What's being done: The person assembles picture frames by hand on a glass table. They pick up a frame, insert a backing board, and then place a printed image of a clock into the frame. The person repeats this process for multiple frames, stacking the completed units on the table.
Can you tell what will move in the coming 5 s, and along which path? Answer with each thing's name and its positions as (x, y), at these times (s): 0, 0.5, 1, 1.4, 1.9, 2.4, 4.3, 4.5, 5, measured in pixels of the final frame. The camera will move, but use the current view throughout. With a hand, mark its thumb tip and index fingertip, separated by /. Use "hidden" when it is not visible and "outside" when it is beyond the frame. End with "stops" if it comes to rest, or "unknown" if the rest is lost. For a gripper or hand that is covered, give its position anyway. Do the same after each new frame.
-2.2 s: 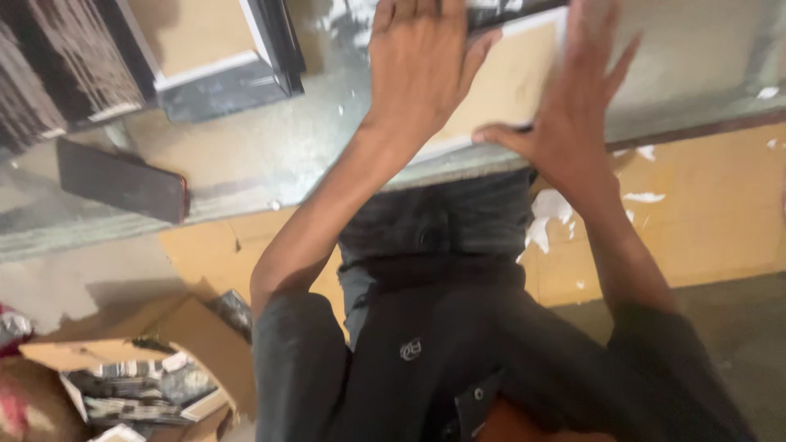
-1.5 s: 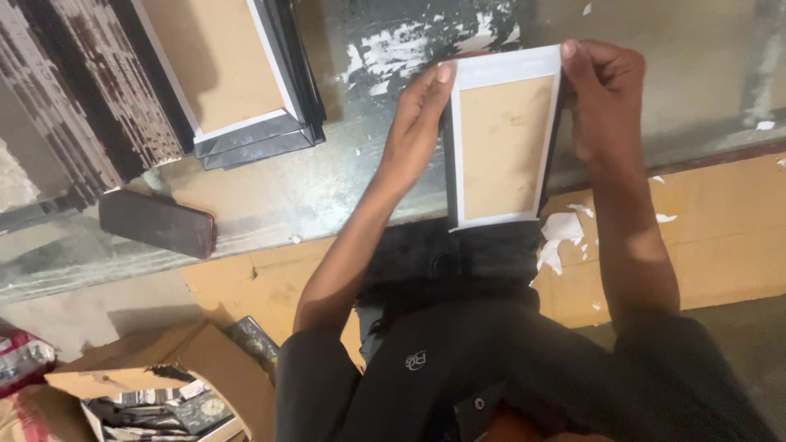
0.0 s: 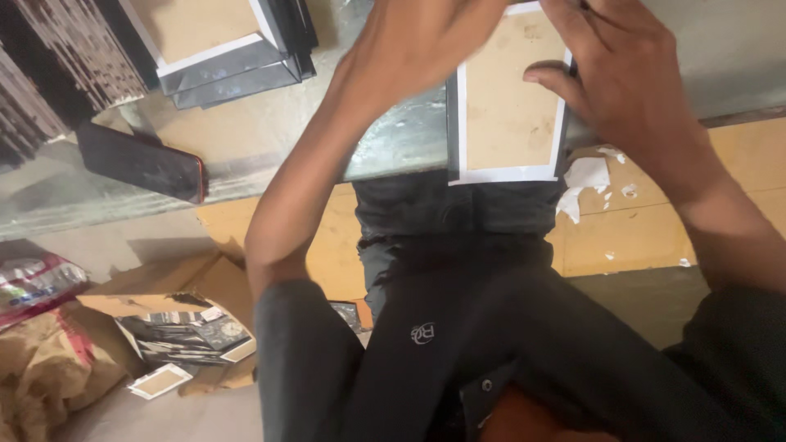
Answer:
clock-print wrapped board with small smudges: (507, 86) (504, 89) (499, 87) outside (579, 54) (576, 52) (511, 72) (506, 66) (505, 55)
right hand: (523, 83)/outside (539, 92)/outside (508, 128)/outside (630, 68)/outside (745, 4)/outside outside (518, 75)/outside (514, 70)/(535, 3) (531, 69)/outside

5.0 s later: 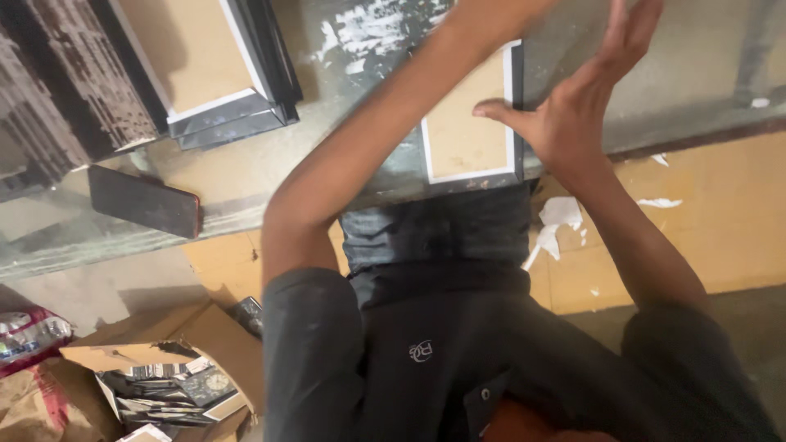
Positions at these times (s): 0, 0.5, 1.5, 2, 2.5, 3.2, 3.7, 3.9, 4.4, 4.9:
clock-print wrapped board with small smudges: (470, 110) (457, 108) (195, 35) stops
clock-print wrapped board with dark streak: hidden hidden hidden hidden hidden (465, 172) (481, 90) (489, 84) (485, 82) (489, 90)
right hand: (491, 120)/(615, 12) (453, 176)/(518, 67) (540, 116)/(614, 71) (544, 118)/(606, 82) (527, 115)/(620, 55) (535, 171)/(535, 146) (531, 60)/(533, 19) (534, 55)/(528, 33) (487, 111)/(561, 7) (457, 141)/(574, 12)

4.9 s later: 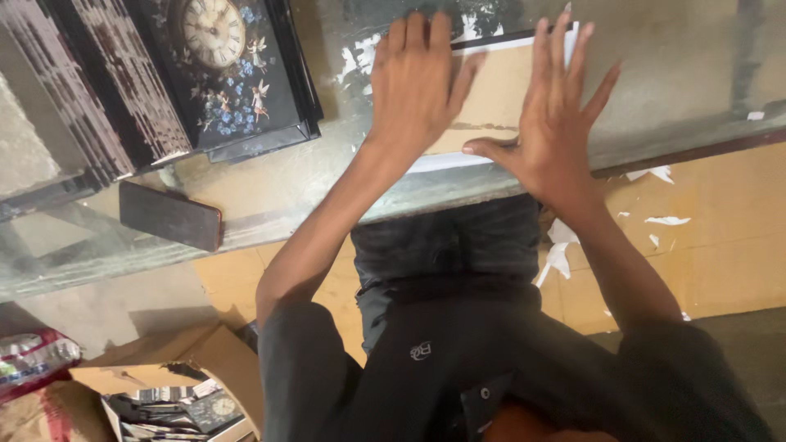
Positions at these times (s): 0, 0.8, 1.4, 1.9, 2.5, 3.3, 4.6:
clock-print wrapped board with dark streak: (491, 101) (487, 160) (511, 114) (504, 108) (509, 109) (518, 125) (501, 124)
left hand: (472, 54)/(440, 31) (454, 153)/(507, 104) (447, 112)/(483, 56) (459, 110)/(477, 82) (420, 108)/(423, 79) (481, 67)/(494, 99) (463, 54)/(478, 37)
right hand: (462, 149)/(568, 29) (542, 152)/(544, 129) (546, 78)/(542, 64) (500, 110)/(506, 58) (532, 120)/(616, 41) (590, 56)/(582, 45) (545, 61)/(549, 34)

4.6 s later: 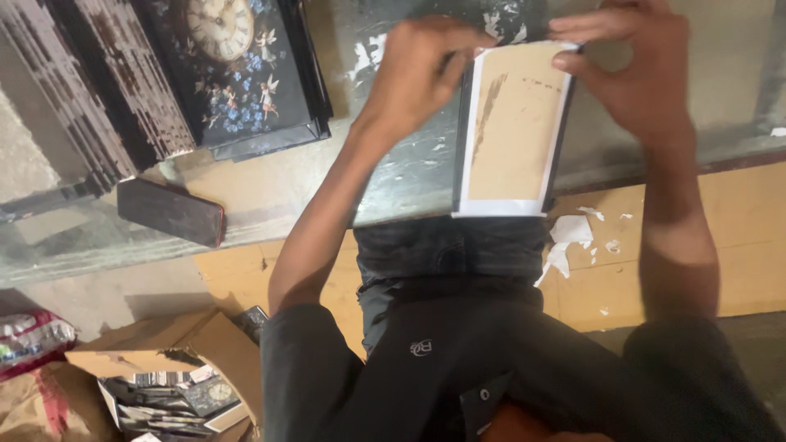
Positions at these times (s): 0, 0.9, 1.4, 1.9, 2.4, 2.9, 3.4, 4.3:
clock-print wrapped board with dark streak: (511, 129) (503, 129) (504, 133) (483, 132) (609, 30) (528, 90) (504, 82) (494, 107)
left hand: (474, 55)/(490, 37) (477, 14)/(479, 9) unknown
right hand: (560, 65)/(565, 37) (511, 118)/(517, 70) (516, 130)/(629, 38) (477, 153)/(603, 60) (661, 117)/(730, 22) (676, 46)/(648, 40) (651, 7)/(600, 39) (561, 33)/(557, 26)

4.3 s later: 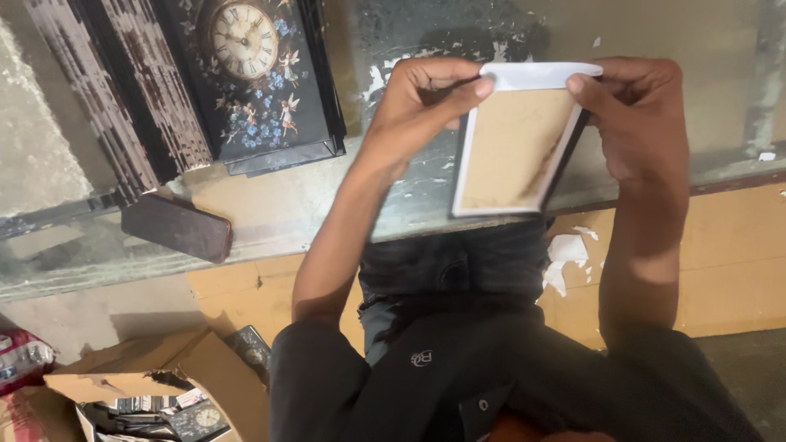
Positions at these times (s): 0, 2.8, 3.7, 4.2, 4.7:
clock-print wrapped board with dark streak: (516, 144) (457, 129) (230, 43) (244, 64) (244, 64)
clock-print wrapped board with plain tan back: hidden hidden hidden outside (321, 1)
left hand: (487, 87)/(492, 87) (488, 74)/(469, 59) (276, 35)/(238, 20) outside unknown
right hand: (576, 83)/(571, 78) (449, 200)/(526, 96) (491, 159)/(548, 113) (496, 159)/(536, 123) (505, 156)/(552, 114)

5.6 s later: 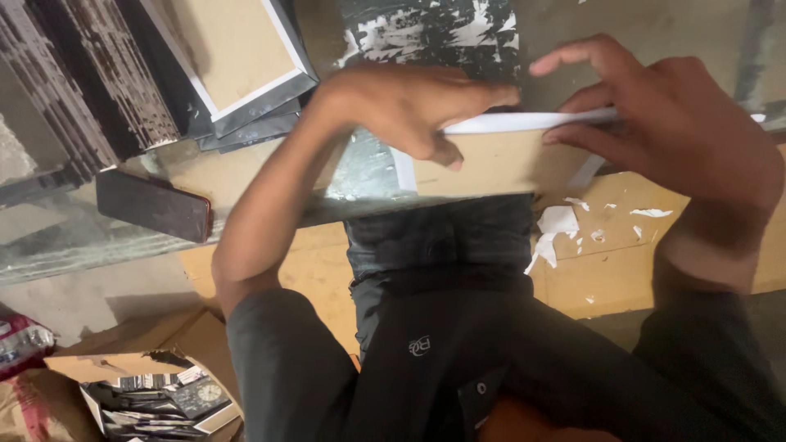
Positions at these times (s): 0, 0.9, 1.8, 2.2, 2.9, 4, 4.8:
clock-print wrapped board with plain tan back: (497, 157) (499, 126) (565, 73) (510, 155) (505, 99) stops
left hand: (460, 162)/(519, 93) (453, 121)/(482, 77) (494, 118)/(479, 113) (494, 136)/(544, 63) (445, 106)/(476, 70) (473, 6)/(497, 16) (478, 13)/(488, 27)
right hand: (565, 147)/(560, 76) (498, 141)/(531, 64) (552, 141)/(625, 88) (577, 154)/(579, 135) (525, 122)/(559, 58) (542, 80)/(552, 39) (562, 27)/(552, 13)

